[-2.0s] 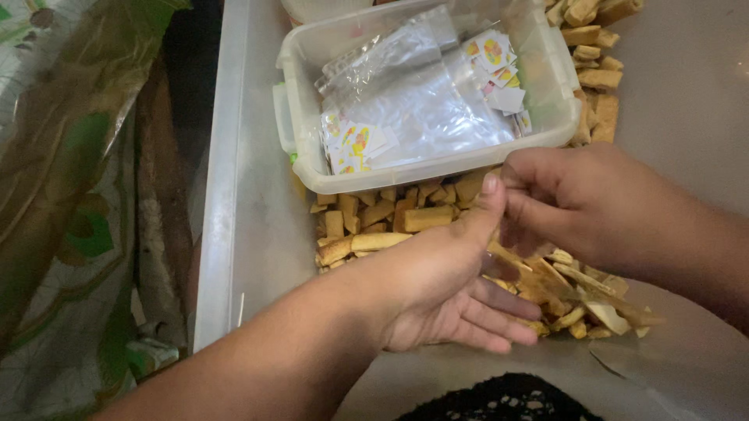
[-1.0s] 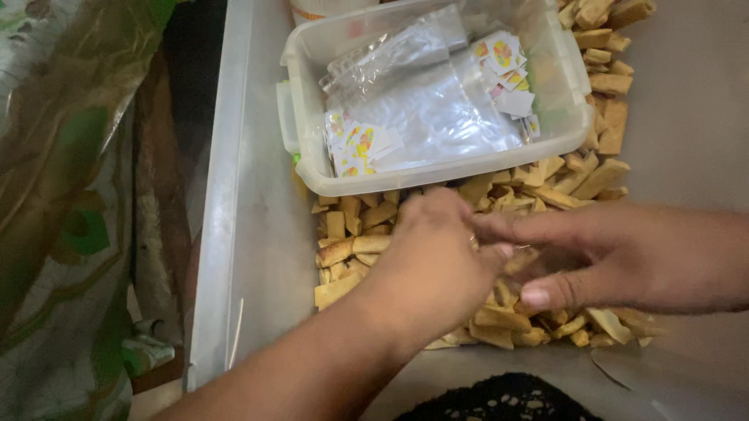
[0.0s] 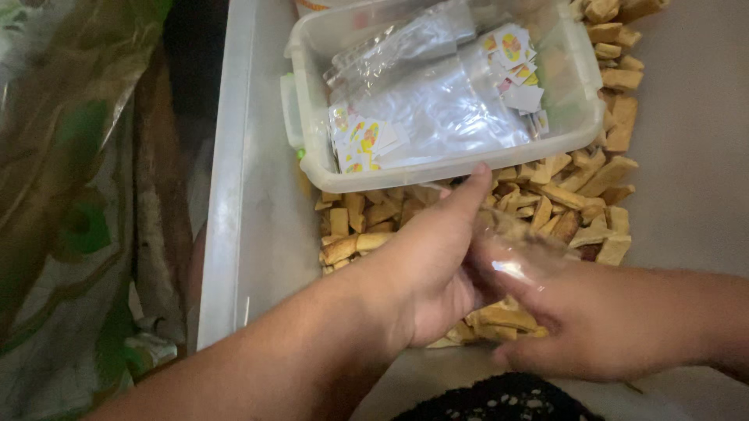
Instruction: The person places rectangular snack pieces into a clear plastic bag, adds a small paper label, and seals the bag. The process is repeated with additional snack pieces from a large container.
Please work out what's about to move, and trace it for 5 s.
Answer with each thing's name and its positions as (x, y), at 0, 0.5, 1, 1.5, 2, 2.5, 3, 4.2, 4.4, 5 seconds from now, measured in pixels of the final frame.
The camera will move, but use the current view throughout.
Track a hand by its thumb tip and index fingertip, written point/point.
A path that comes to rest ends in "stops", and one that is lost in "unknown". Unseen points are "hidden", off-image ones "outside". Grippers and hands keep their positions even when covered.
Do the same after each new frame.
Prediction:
clear plastic bag: (501, 240) (528, 252) (515, 258) (505, 253) (506, 251) (502, 253) (504, 262) (509, 264) (506, 271) (502, 271)
left hand: (481, 174)/(521, 200) (537, 202)/(565, 241) (503, 218)/(511, 222) (475, 191)/(490, 207) (490, 209)/(500, 217) (499, 213)/(507, 220) (494, 218)/(500, 217) (507, 202)/(513, 218) (509, 232)/(509, 228) (487, 243)/(501, 236)
right hand: (499, 359)/(466, 222) (503, 345)/(457, 284) (498, 341)/(473, 283) (503, 373)/(447, 241) (484, 337)/(452, 263) (473, 333)/(443, 263) (486, 366)/(451, 258) (474, 342)/(452, 265) (478, 350)/(449, 292) (493, 355)/(457, 296)

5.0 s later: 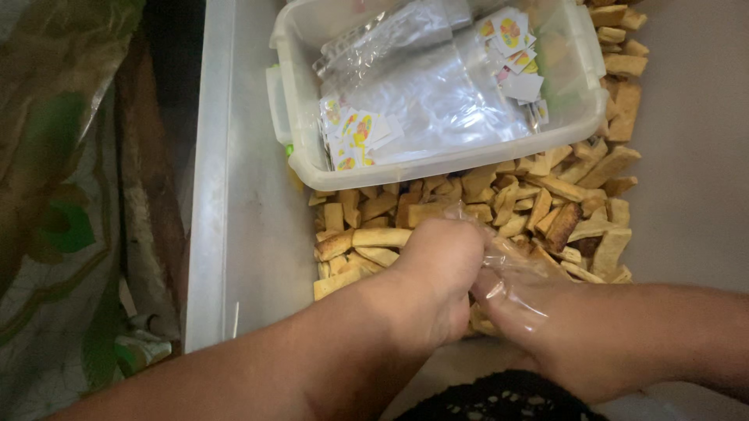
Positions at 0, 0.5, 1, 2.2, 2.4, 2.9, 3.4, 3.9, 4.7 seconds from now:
clear plastic bag: (501, 271) (501, 272) (501, 269) (493, 234) (514, 257) (488, 240) (504, 251) (500, 296) (503, 283)
left hand: (485, 241)/(499, 233) (489, 237)/(499, 228) (486, 232)/(502, 229) (468, 177)/(489, 188) (509, 203)/(514, 205) (444, 202)/(466, 208) (461, 215)/(475, 205) (476, 240)/(490, 221) (513, 267)/(517, 261)
right hand: (491, 359)/(453, 298) (499, 356)/(457, 292) (489, 356)/(450, 273) (506, 342)/(455, 243) (496, 335)/(477, 284) (560, 293)/(532, 289) (560, 245)/(544, 204) (545, 341)/(528, 302) (550, 199)/(616, 139)

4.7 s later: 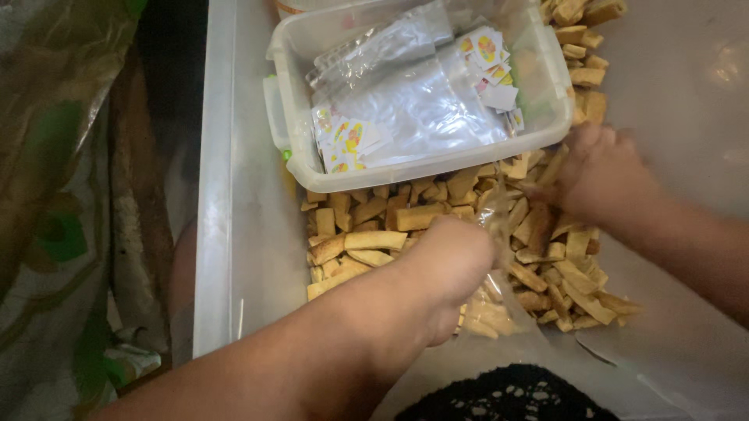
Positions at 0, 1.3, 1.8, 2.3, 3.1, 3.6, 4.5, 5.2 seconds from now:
left hand: (500, 256)/(504, 252) (517, 256)/(525, 254) (489, 255)/(466, 227) (491, 264)/(465, 225) (489, 262)/(452, 223) (487, 262)/(456, 225) (486, 251)/(463, 226) (472, 237)/(448, 212)
right hand: (531, 198)/(588, 142) (526, 264)/(535, 256) (513, 239)/(517, 231) (525, 201)/(536, 190) (513, 247)/(521, 230) (519, 233)/(539, 232) (516, 242)/(516, 215) (518, 237)/(529, 215)

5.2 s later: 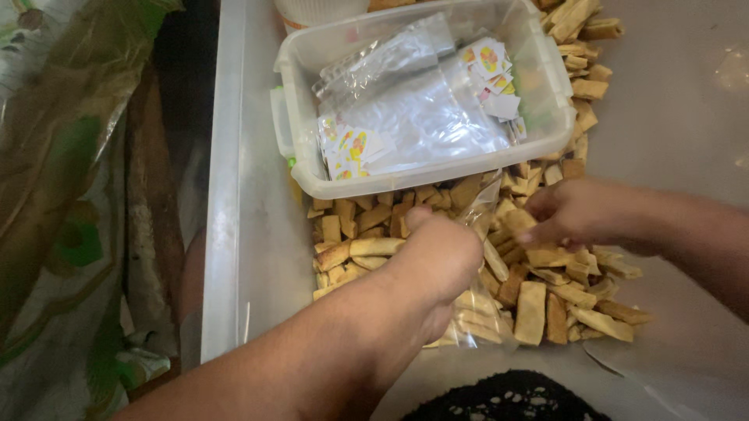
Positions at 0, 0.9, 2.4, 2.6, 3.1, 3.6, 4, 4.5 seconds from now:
handful of yellow snack sticks: (524, 229) (507, 265) (512, 344) (507, 341) (497, 338) (494, 337) stops
left hand: (470, 241)/(447, 216) (475, 247)/(453, 216) (475, 240)/(474, 220) (479, 243)/(481, 224) (496, 250)/(508, 230) (490, 255)/(470, 213) (499, 244)/(476, 213) (496, 243)/(472, 213)
right hand: (518, 241)/(529, 219) (491, 264)/(504, 271) (514, 351)/(535, 349) (510, 350)/(534, 347) (519, 341)/(521, 344) (509, 343)/(529, 344) stops

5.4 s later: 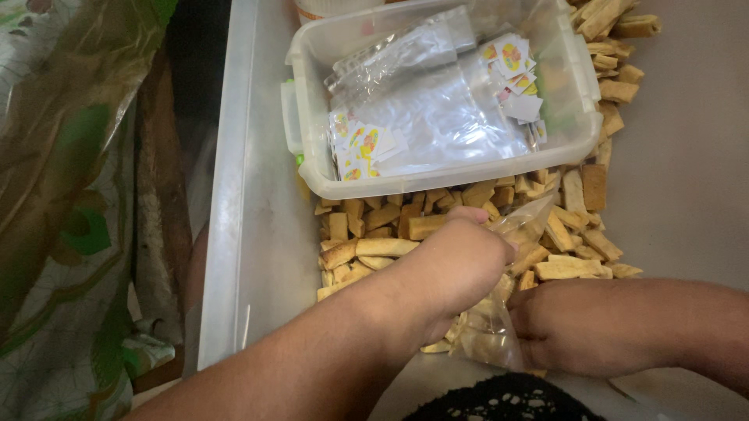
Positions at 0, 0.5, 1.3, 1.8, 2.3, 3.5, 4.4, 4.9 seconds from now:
clear plastic bag: (496, 295) (498, 296) (497, 297) (497, 294) (498, 292) (497, 296) (510, 307) (509, 304)
handful of yellow snack sticks: (496, 349) (495, 349) (495, 349) (494, 345) (494, 344) (498, 349) (512, 349) (513, 349)
left hand: (514, 253)/(484, 215) (515, 252)/(486, 219) (515, 256)/(488, 217) (508, 265)/(490, 220) (509, 264)/(489, 221) (508, 273)/(501, 231) (466, 310)/(465, 266) (467, 309)/(463, 267)
right hand: (513, 358)/(533, 361) (515, 359)/(543, 359) (523, 353)/(533, 355) (524, 351)/(536, 357) (518, 351)/(535, 358) (516, 357)/(529, 357) (526, 349)/(507, 345) (529, 352)/(547, 354)

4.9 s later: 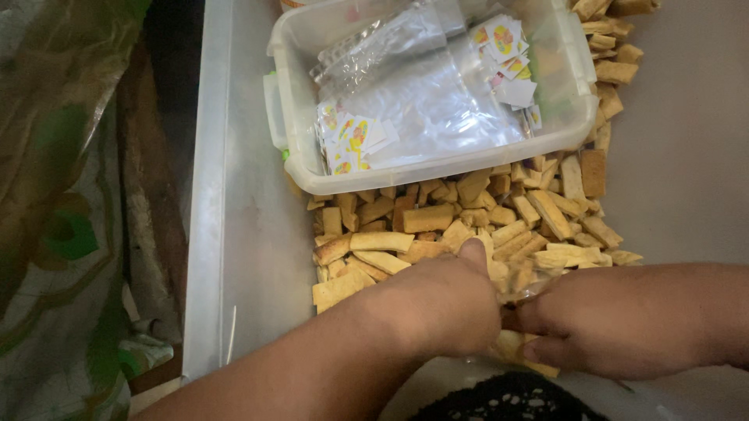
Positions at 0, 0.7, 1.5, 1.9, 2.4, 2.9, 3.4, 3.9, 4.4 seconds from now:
handful of yellow snack sticks: (515, 349) (522, 349) (532, 351) (529, 349) (527, 348) (524, 343) (525, 343) (525, 339) (524, 335)
left hand: (467, 309)/(463, 264) (493, 302)/(456, 261) (501, 308)/(456, 257) (456, 315)/(453, 250) (458, 310)/(456, 254) (458, 309)/(454, 256) (462, 309)/(454, 254) (457, 311)/(451, 255) (454, 310)/(451, 251)
right hand: (532, 352)/(550, 353) (564, 352)/(560, 354) (566, 360)/(547, 355) (561, 358)/(537, 350) (557, 357)/(535, 346) (556, 351)/(534, 340) (557, 351)/(535, 343) (554, 348)/(528, 336) (556, 345)/(539, 336)

